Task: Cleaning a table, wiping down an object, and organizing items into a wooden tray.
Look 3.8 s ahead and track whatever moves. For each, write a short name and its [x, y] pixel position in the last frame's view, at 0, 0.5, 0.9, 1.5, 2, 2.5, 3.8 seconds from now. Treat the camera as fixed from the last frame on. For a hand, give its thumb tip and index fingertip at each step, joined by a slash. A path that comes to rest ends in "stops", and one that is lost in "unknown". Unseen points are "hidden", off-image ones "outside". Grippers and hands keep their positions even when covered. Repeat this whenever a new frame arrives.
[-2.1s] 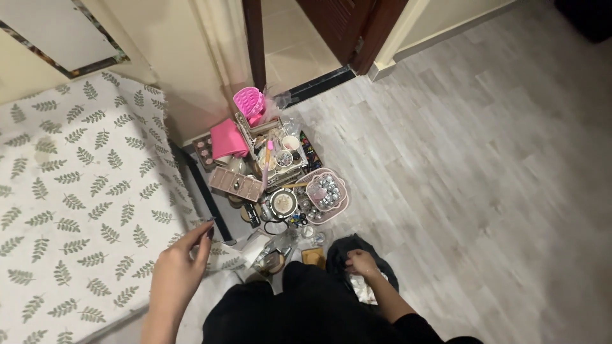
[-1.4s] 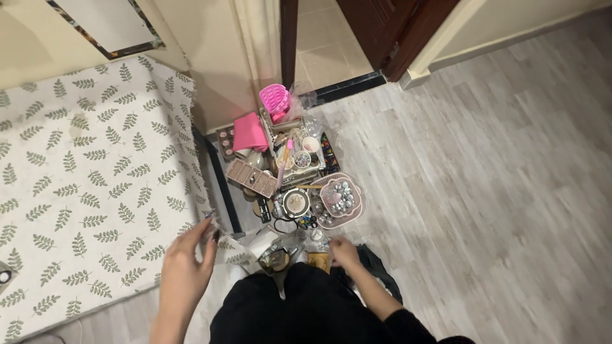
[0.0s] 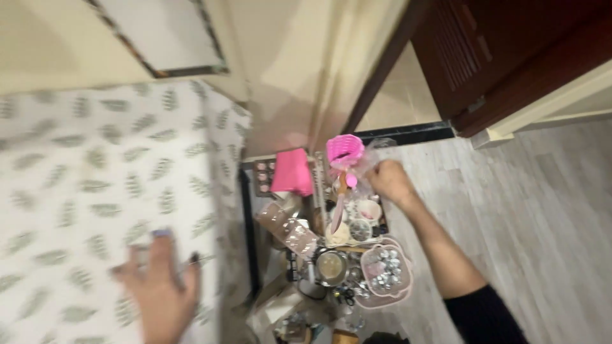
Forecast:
clear jar of utensils with pink spatula: [348, 189] [102, 198] [79, 210] stops
paper cup with cream wax pieces: [338, 233] [338, 233] [338, 233] [336, 228] [283, 199] [126, 186] [120, 192]
paper cup with pink wax pieces: [369, 210] [369, 210] [369, 210] [369, 210] [369, 210] [369, 210] [89, 266]
left hand: [194, 265]/[165, 236] [191, 273]/[168, 245] [196, 272]/[179, 243] [195, 263]/[181, 237] [183, 266]/[171, 238] [182, 273]/[167, 244] [176, 295]/[159, 268]
right hand: [369, 173]/[376, 179] [119, 171]/[136, 180] [167, 196]/[179, 191] [333, 243]/[339, 214] [276, 221]/[291, 179] [134, 218]/[140, 148] [96, 304]/[99, 230]

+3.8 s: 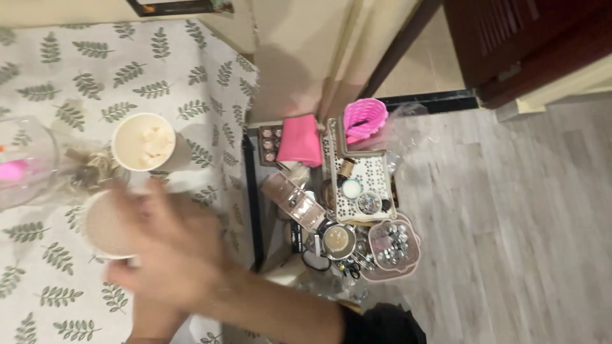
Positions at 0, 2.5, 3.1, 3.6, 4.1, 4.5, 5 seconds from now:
paper cup with pink wax pieces: [113, 225] hidden hidden [178, 157] stops
right hand: [122, 266]/[124, 184] outside outside outside unknown

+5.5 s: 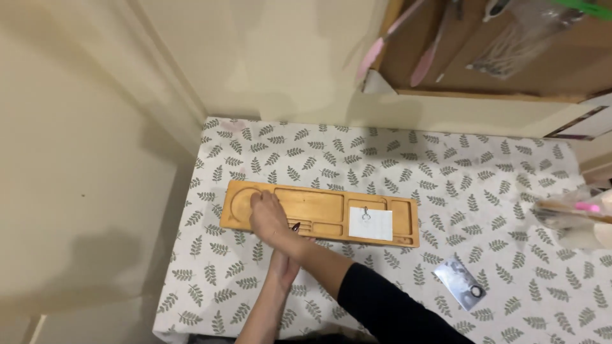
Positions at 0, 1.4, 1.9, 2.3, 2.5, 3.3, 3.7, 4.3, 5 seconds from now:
wooden organizer tray: [320, 213] [289, 217] [293, 217] [293, 217] [293, 217] [293, 217] [296, 203] [275, 137] [278, 137]
small white sheet in clear plastic: [370, 224] [333, 225] [361, 267] [376, 274] [380, 276] [387, 267] [379, 263] [382, 264] [383, 277]
left hand: [290, 231]/[299, 228] [227, 220]/[211, 199] [229, 233]/[232, 230] [348, 278]/[351, 277] [351, 278]/[353, 277] [334, 260]/[339, 267] [302, 226]/[303, 223] [280, 156]/[280, 156] [284, 155]/[284, 156]
right hand: [259, 212]/[255, 205] [340, 219]/[350, 210] [377, 267]/[373, 261] [390, 278]/[394, 271] [399, 273]/[408, 269] [356, 267]/[352, 267] [386, 254]/[382, 250] [387, 255]/[385, 255] [384, 255]/[382, 256]

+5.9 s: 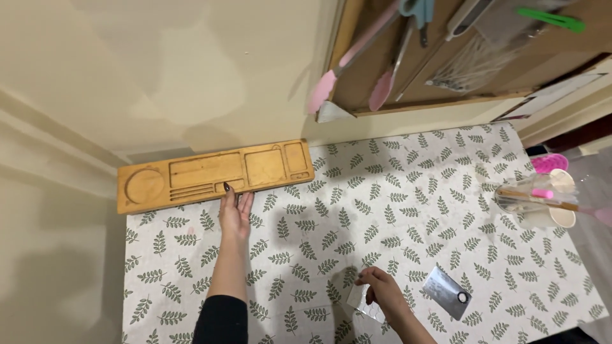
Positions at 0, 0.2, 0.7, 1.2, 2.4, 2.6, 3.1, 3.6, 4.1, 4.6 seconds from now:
small white sheet in clear plastic: [366, 301] [365, 296] [365, 295] [362, 298] [380, 303] stops
left hand: [231, 191]/[229, 191] [250, 192]/[252, 190] [277, 192]/[261, 201] [247, 285]/[253, 279] outside/[365, 334] outside [367, 342]/[368, 340] outside outside [202, 229]/[207, 222]
right hand: [365, 276]/[362, 278] [371, 277]/[368, 275] [383, 280]/[376, 277] [400, 285]/[398, 279] [462, 317]/[459, 313] [468, 313]/[463, 306] [473, 317]/[467, 311] [475, 323]/[467, 318] [458, 306]/[449, 303] [359, 215]/[353, 214]

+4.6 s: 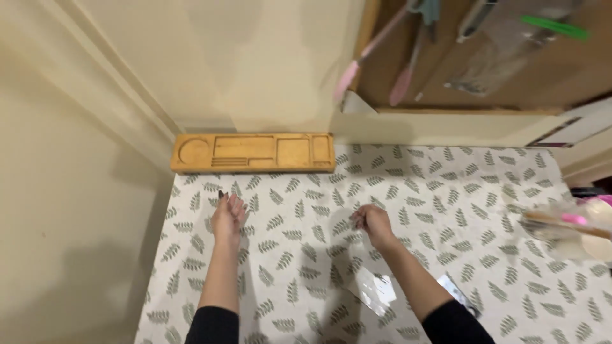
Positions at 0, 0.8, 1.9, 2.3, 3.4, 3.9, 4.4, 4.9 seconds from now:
wooden organizer tray: [253, 152] [259, 162] [287, 163] [313, 163] [312, 168] stops
left hand: [224, 198]/[230, 195] [219, 180]/[222, 181] [250, 176]/[245, 175] [278, 175]/[273, 176] [242, 230]/[229, 229] [371, 317]/[364, 300] outside/[442, 334] outside
right hand: [365, 212]/[360, 211] [334, 171]/[334, 170] [368, 178]/[366, 179] [392, 177]/[389, 177] [419, 220]/[408, 212] [464, 278]/[455, 274] [532, 339]/[492, 325] [450, 343]/[441, 332]

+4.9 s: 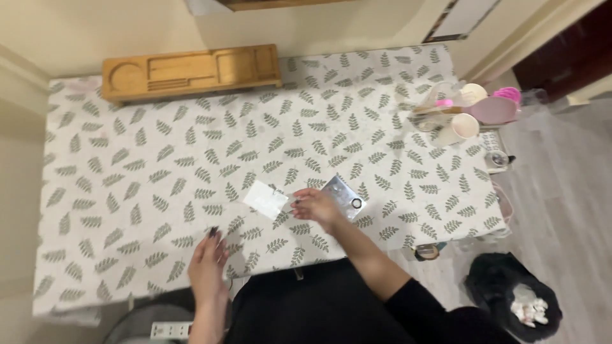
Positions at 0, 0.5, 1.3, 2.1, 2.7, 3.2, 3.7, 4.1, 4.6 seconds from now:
left hand: [210, 241]/[212, 236] [242, 210]/[242, 207] [425, 222]/[422, 219] [601, 266]/[596, 268] [528, 281]/[516, 264] [540, 258]/[528, 249] [514, 309]/[493, 281] [369, 311]/[337, 299] [293, 256]/[269, 245]
right hand: [299, 203]/[297, 197] [431, 203]/[434, 203] [476, 221]/[464, 215] [590, 277]/[583, 270] [526, 318]/[523, 320] [528, 271]/[518, 271] [502, 259]/[492, 257] [392, 254]/[390, 243] [279, 197]/[275, 179]

